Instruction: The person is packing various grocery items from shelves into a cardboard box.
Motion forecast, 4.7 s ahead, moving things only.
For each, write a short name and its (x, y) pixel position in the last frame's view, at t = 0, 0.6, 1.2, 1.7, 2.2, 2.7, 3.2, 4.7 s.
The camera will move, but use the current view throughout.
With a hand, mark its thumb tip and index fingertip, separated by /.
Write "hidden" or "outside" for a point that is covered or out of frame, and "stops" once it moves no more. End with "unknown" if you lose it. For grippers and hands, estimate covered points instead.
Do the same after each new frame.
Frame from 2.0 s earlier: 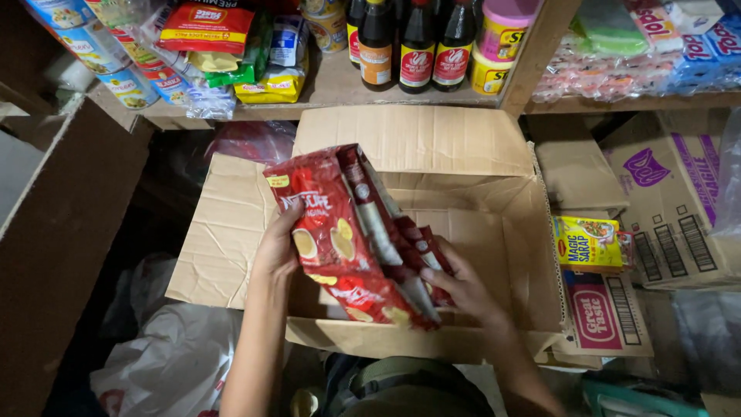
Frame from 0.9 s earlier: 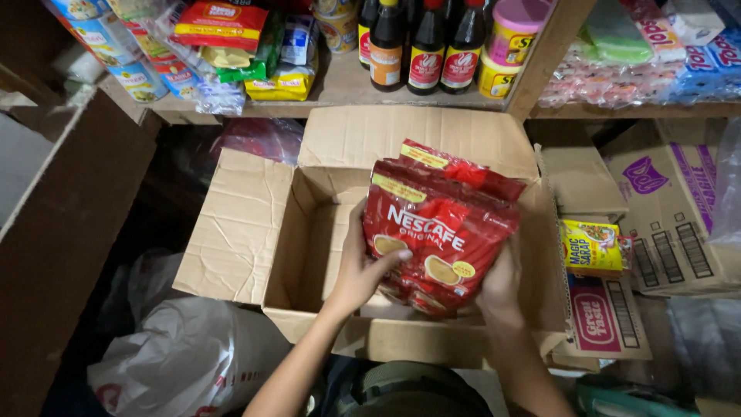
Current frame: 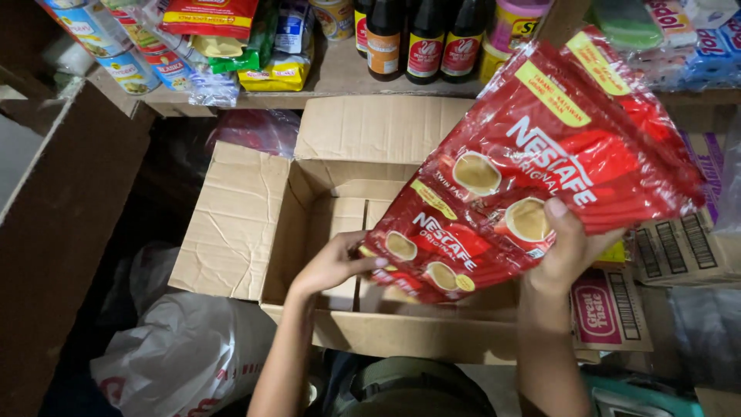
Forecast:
red Nescafe sachet bundle: (533, 180) (408, 231) (395, 244) (382, 245) (338, 251) (332, 270) (343, 277) (335, 272)
yellow Magic Sarap packet: (613, 251) (613, 251) (613, 251) (613, 251) (613, 251) (613, 251) (613, 251) (583, 225)
left hand: (385, 267)/(391, 245) (364, 197)/(365, 187) (360, 206)/(365, 214) (355, 266)/(337, 214) (311, 272)/(300, 223) (291, 265)/(292, 241) (317, 304)/(318, 236) (340, 256)/(318, 244)
right hand: (557, 207)/(615, 174) (457, 261)/(482, 207) (418, 277)/(440, 212) (411, 278)/(423, 205) (361, 270)/(349, 226) (353, 273)/(336, 247) (356, 274)/(339, 247) (577, 247)/(591, 242)

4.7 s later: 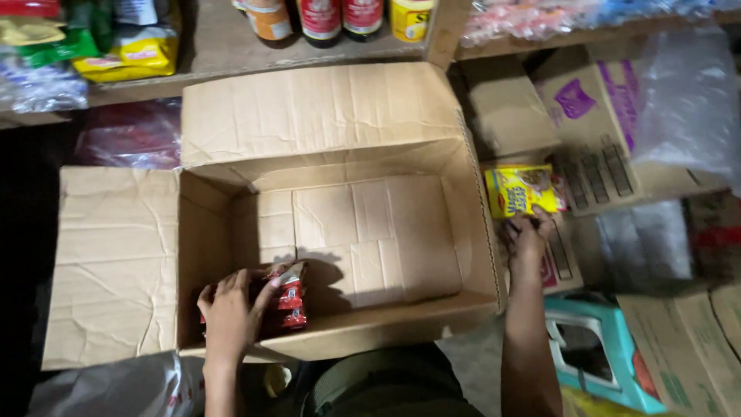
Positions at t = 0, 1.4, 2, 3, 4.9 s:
yellow Magic Sarap packet: (521, 191) hidden (242, 254) (256, 265) (266, 269)
red and yellow seasoning sachet bundle: (560, 195) (560, 195) (560, 195) (560, 195) (483, 174)
left hand: (277, 284)/(251, 273) (272, 298)/(247, 272) (261, 293)/(233, 266) (276, 286)/(253, 266) (288, 288)/(273, 257)

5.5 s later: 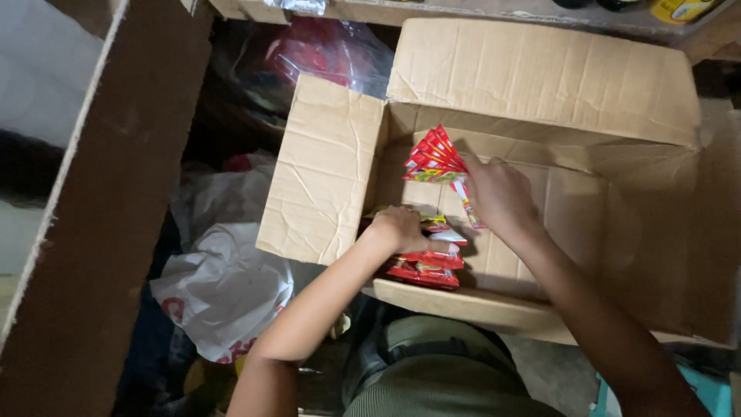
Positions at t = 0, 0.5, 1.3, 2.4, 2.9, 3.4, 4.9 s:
red and yellow seasoning sachet bundle: (440, 166) (411, 202) (437, 210) (440, 209) (443, 209) (443, 210) (435, 224)
flat orange-yellow sachets: hidden hidden outside (721, 230) outside outside (409, 187)
left hand: (451, 254)/(408, 228) (430, 249)/(402, 220) (407, 217)/(404, 195) (426, 210)/(414, 196) (429, 207)/(415, 195) (429, 211)/(414, 195) (418, 203)/(399, 187)
right hand: (464, 181)/(464, 150) (433, 210)/(419, 198) (607, 260)/(591, 217) (692, 227)/(737, 270) outside outside (431, 193)/(411, 180)

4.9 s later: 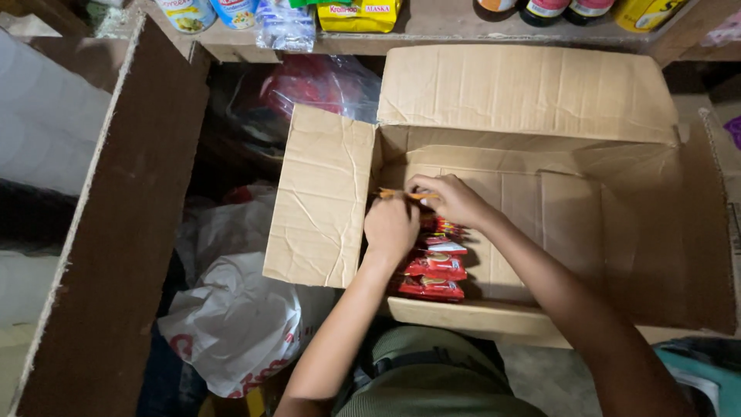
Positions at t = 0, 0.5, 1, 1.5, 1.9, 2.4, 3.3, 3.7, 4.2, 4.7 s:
flat orange-yellow sachets: (408, 196) (428, 200) (426, 204) (443, 213) (442, 215) (439, 208) (438, 212) stops
left hand: (418, 210)/(398, 198) (400, 206)/(400, 188) (409, 213)/(400, 191) (408, 210)/(406, 207) (410, 211)/(407, 208) (410, 211)/(405, 203) (409, 213)/(403, 209) (409, 219)/(401, 211) (405, 213)/(402, 208) (405, 215)/(399, 211)
right hand: (429, 199)/(409, 189) (429, 211)/(418, 182) (428, 218)/(422, 204) (409, 198)/(397, 174) outside outside outside outside outside outside

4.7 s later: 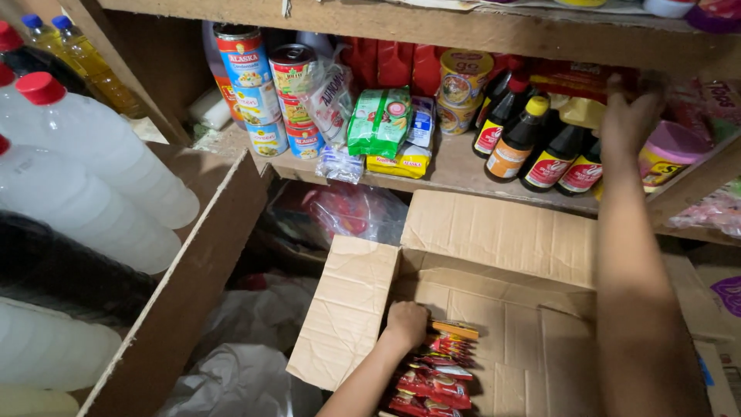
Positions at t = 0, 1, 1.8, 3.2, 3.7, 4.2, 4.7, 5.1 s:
red Premium pouch with gold packet: (582, 90) (593, 118) stops
green packet: (380, 122) (379, 122) (454, 264) (456, 316) (454, 311) (451, 307) stops
blue and white packet: (421, 122) (421, 122) (421, 122) (421, 122) (421, 122) (421, 122) (390, 121) (402, 158)
left hand: (423, 327)/(418, 323) (437, 330)/(424, 320) (434, 335)/(423, 326) (427, 334)/(429, 283) (436, 340)/(419, 279) (436, 336)/(421, 292) (436, 333)/(420, 293) (438, 330)/(422, 290)
right hand: (612, 88)/(649, 79) (388, 129)/(401, 132) (489, 247)/(493, 231) (437, 317)/(425, 306) (430, 297)/(419, 286) (424, 155)/(427, 120) (409, 127)/(414, 114) (446, 119)/(457, 111)

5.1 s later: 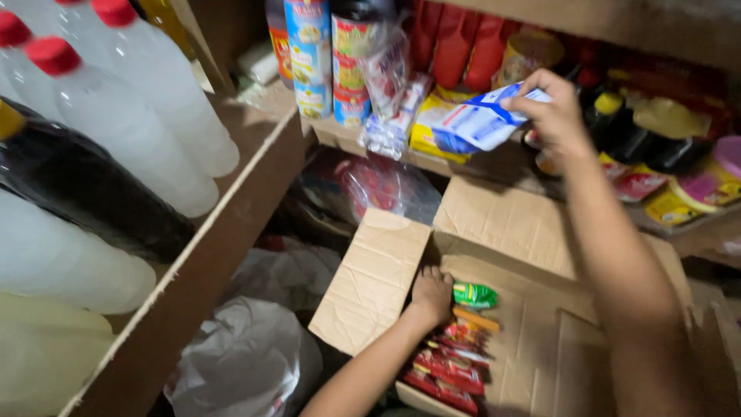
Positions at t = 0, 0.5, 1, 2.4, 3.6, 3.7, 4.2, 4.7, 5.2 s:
green packet: (472, 297) (473, 300) (471, 301) (479, 308) (461, 300) (464, 297) (470, 298) (514, 320) hidden
blue and white packet: (486, 118) (493, 252) (465, 264) (477, 278) stops
yellow Krem-Top pouch: (438, 130) (438, 130) (438, 130) (438, 130) (438, 130) (438, 130) (464, 144) (492, 249) (454, 318)
left hand: (452, 319)/(442, 278) (450, 324)/(443, 283) (449, 325)/(444, 282) (456, 287)/(455, 269) (450, 184)/(461, 150) (452, 176)/(469, 132) (451, 171)/(460, 152) (489, 232)/(468, 205) (479, 267)/(472, 250)
right hand: (507, 104)/(520, 98) (506, 252)/(507, 247) (496, 288)/(493, 279) (501, 280)/(500, 276) (486, 320)/(487, 304) (489, 316)/(488, 302) (507, 310)/(505, 300) (530, 318)/(545, 278) (477, 335)/(483, 309)

